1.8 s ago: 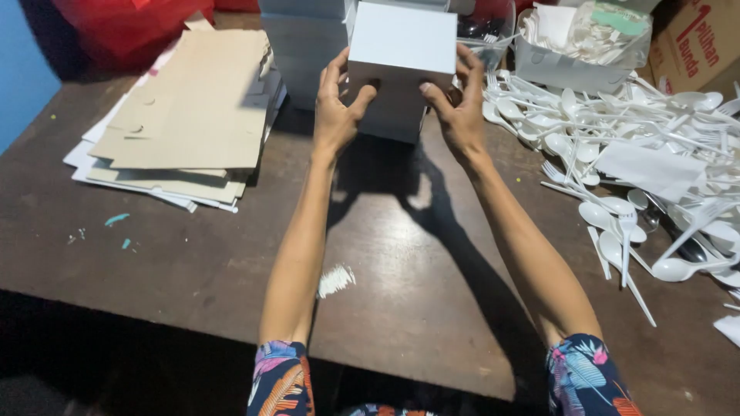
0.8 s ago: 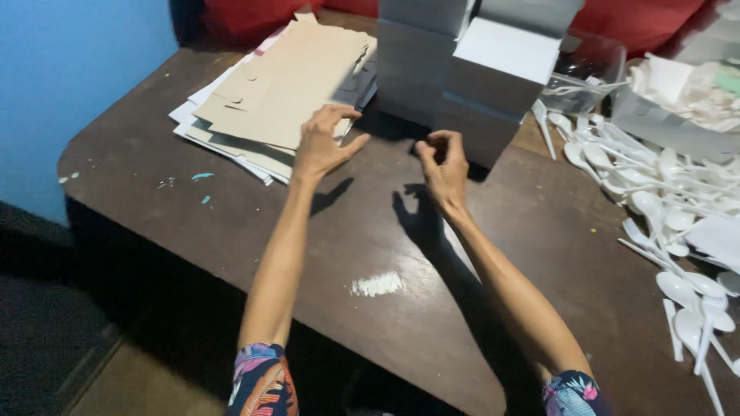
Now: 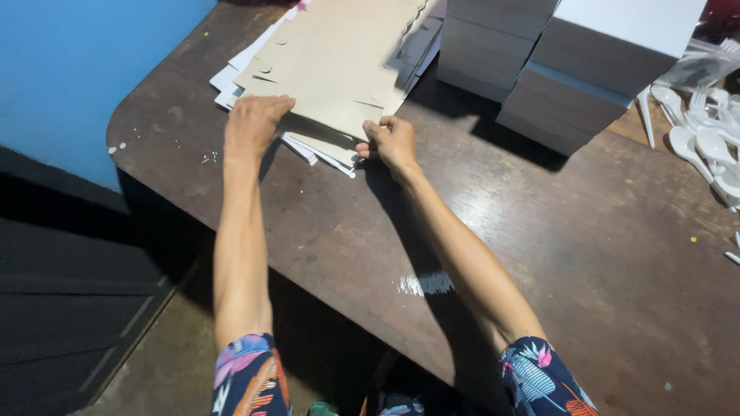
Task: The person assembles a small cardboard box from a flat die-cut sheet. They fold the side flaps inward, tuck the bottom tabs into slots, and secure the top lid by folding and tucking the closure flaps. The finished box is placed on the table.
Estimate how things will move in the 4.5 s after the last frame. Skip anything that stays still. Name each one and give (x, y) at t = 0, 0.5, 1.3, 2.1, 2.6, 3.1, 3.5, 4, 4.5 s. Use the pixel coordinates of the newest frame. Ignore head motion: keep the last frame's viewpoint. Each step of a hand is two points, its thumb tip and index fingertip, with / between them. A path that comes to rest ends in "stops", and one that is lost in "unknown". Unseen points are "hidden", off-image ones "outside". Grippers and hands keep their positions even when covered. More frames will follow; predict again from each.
die-cut cardboard sheet with scalloped edges: (335, 64) (323, 110) (606, 280) (608, 257) (616, 257) (615, 249) (617, 250) (622, 254) (617, 256)
left hand: (278, 108)/(291, 107) (286, 204)/(286, 201) (526, 336)/(538, 335) (560, 307)/(565, 273) (570, 336)/(599, 292) (567, 319)/(588, 286) (595, 367)/(604, 307) (543, 367)/(567, 327) (508, 342)/(531, 311)
right hand: (366, 121)/(370, 125) (400, 185)/(393, 181) outside/(651, 415) (696, 362)/(705, 372) (588, 324)/(607, 293) (568, 388)/(591, 334) (641, 410)/(669, 366) (655, 413)/(668, 374) (525, 372)/(551, 314)

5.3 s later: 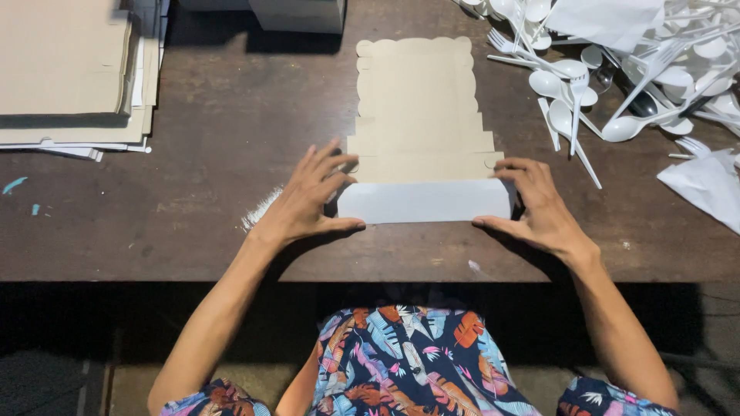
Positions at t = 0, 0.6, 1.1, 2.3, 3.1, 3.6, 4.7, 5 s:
die-cut cardboard sheet with scalloped edges: (422, 136) (424, 154) (417, 144) (421, 146) (415, 154) (418, 154) (427, 141) (427, 137)
left hand: (362, 231)/(356, 186) (342, 178)/(328, 143) (382, 141)/(348, 95) (411, 203)/(418, 146) (346, 247)/(366, 212) (351, 247)/(367, 214) (368, 186)/(369, 97) (331, 130)/(375, 101)
right hand: (481, 222)/(493, 174) (532, 199)/(567, 131) (476, 121)/(483, 96) (478, 254)/(482, 202) (477, 246)/(481, 206) (408, 269)/(403, 211) (474, 161)/(478, 94) (498, 195)/(508, 116)

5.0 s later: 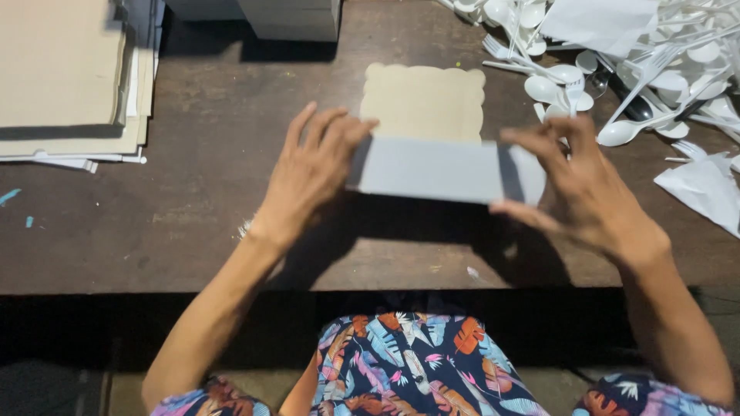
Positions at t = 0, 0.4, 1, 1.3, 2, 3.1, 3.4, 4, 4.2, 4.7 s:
die-cut cardboard sheet with scalloped edges: (425, 156) (426, 189) (424, 182) (426, 179) (427, 210) (423, 205) (425, 204) (427, 206) (423, 207) (419, 205)
left hand: (328, 149)/(373, 120) (347, 271)/(380, 235) (374, 292)/(388, 243) (395, 263)/(390, 222) (410, 216)/(399, 166) (487, 239)/(469, 161) (434, 218)/(426, 158) (394, 227)/(379, 153) (392, 228)/(376, 154) (367, 253)/(344, 225)
right hand: (498, 213)/(507, 135) (474, 146)/(477, 107) (446, 66)/(455, 62) (501, 152)/(482, 125) (440, 284)/(438, 251) (457, 191)/(470, 148) (456, 191)/(471, 149) (378, 212)/(379, 158) (430, 197)/(436, 151) (454, 190)/(462, 147)

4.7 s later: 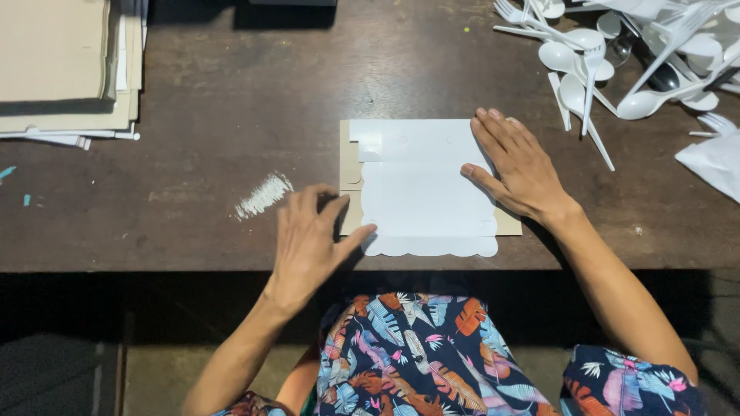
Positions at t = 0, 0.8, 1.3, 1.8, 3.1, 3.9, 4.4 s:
die-cut cardboard sheet with scalloped edges: (425, 185) (431, 172) (432, 156) (430, 166) (439, 170) stops
left hand: (370, 235)/(347, 206) (392, 197)/(379, 132) (408, 131)/(412, 83) (409, 142)/(399, 91) (500, 156)/(480, 87) (412, 178)/(397, 98) (413, 168)/(398, 99)
right hand: (463, 168)/(471, 123) (479, 158)/(475, 117) (457, 97)/(484, 64) (460, 110)/(457, 89) (466, 134)/(475, 92) (401, 141)/(404, 97) (473, 176)/(468, 116)

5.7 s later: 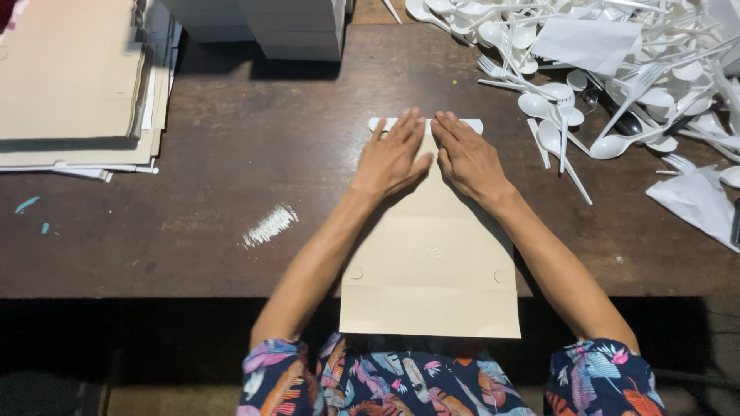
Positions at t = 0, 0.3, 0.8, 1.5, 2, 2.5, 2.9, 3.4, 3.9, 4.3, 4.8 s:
left hand: (431, 157)/(426, 122) (395, 151)/(386, 121) (393, 150)/(387, 120) (463, 159)/(457, 124) (389, 149)/(370, 117) (391, 143)/(380, 112) (435, 199)/(385, 115) (376, 111)/(377, 100) (387, 138)/(369, 102) (389, 166)/(374, 107) (384, 112)/(362, 84)
right hand: (442, 150)/(433, 124) (438, 144)/(432, 121) (412, 157)/(425, 121) (457, 160)/(463, 123) (447, 112)/(469, 112) (401, 132)/(399, 121) (393, 127)/(389, 108) (388, 134)/(388, 113) stops

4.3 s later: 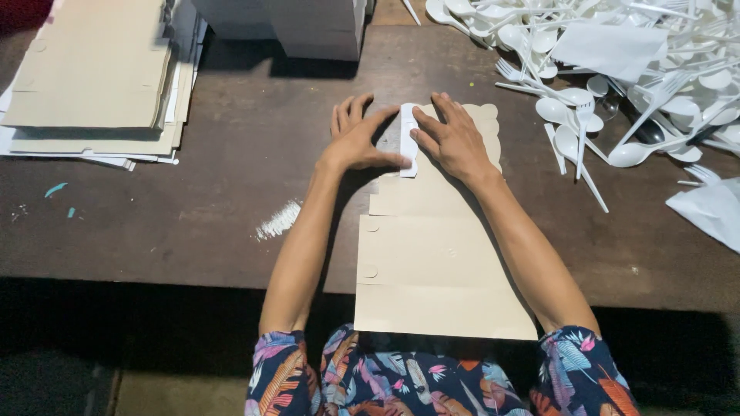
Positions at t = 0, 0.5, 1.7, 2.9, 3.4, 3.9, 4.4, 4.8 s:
left hand: (411, 168)/(398, 108) (407, 114)/(387, 84) (410, 151)/(377, 102) (400, 209)/(403, 188) (401, 179)/(394, 148) (400, 172)/(393, 150) (406, 201)/(400, 148) (400, 169)/(395, 148)
right hand: (410, 132)/(411, 110) (410, 130)/(411, 109) (410, 126)/(413, 105) (402, 161)/(407, 145) (403, 179)/(405, 144) stops

